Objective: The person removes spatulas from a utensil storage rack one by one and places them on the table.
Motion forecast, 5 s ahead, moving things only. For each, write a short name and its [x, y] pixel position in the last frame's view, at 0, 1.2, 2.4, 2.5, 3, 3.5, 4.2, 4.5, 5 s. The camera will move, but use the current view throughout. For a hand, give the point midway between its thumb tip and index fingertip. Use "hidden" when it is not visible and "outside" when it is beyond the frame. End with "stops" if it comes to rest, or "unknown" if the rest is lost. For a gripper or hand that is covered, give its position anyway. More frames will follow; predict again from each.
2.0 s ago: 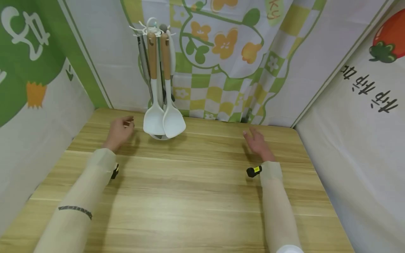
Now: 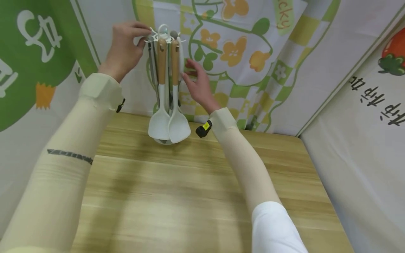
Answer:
white spatula with metal shaft: [181, 79] [180, 86] [188, 90] [188, 92] [192, 99] [195, 103] [202, 107] [204, 108] [207, 112]
right hand: [179, 69] [176, 65] [185, 72] [186, 74] [190, 79] [193, 81] [200, 83] [201, 84] [203, 86]

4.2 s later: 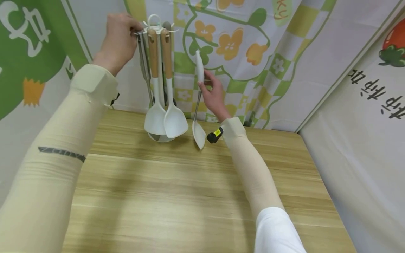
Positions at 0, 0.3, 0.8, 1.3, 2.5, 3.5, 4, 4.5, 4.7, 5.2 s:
white spatula with metal shaft: [198, 103] [201, 104] [203, 108] [201, 113] [195, 128] [191, 141] [189, 148] [190, 152] stops
right hand: [195, 78] [196, 79] [199, 81] [198, 83] [195, 92] [189, 105] [187, 112] [186, 121] stops

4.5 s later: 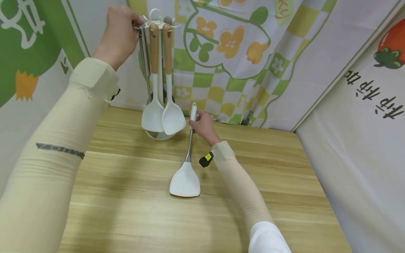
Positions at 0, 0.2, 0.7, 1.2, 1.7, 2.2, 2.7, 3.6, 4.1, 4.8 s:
right hand: [184, 119] [184, 120] [185, 120] [186, 125] [187, 126] [187, 129] [186, 132] [193, 125] [194, 118] [188, 104]

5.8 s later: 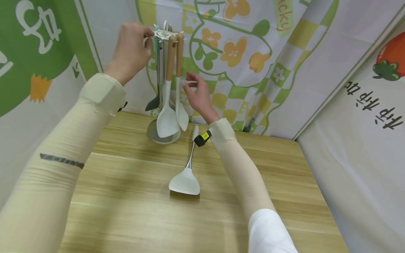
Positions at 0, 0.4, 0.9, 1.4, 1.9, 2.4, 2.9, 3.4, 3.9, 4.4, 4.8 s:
white spatula with wooden handle: [178, 84] [178, 84] [179, 83] [179, 83] [179, 83] [182, 83] [184, 86] [190, 89] [197, 93] [205, 97] [213, 101]
left hand: [147, 41] [145, 32] [149, 36] stops
right hand: [181, 80] [178, 73] [174, 70] [175, 71] [175, 69] [178, 63] [179, 65] [184, 68] [190, 71] [198, 75] [207, 78]

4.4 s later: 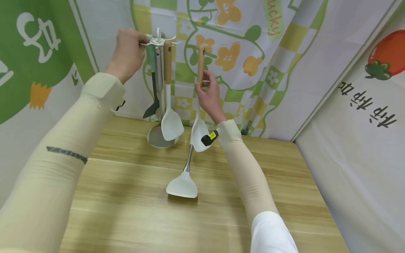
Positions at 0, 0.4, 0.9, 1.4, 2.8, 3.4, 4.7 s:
white spatula with wooden handle: [199, 100] [207, 104] [211, 112] [214, 119] [217, 140] [216, 148] [215, 158]
right hand: [194, 79] [202, 82] [207, 90] [211, 97] [212, 117] [211, 124] [210, 137]

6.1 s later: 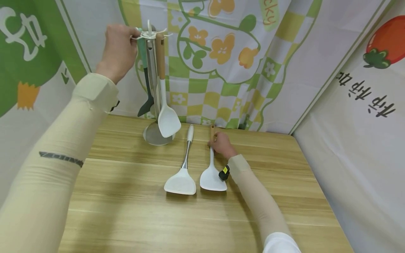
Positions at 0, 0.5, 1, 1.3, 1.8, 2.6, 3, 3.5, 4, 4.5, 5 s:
right hand: [205, 140] [205, 140] [206, 135] [205, 134] [203, 131] [195, 113] [187, 99] [181, 83] [174, 78] [167, 74] [165, 70]

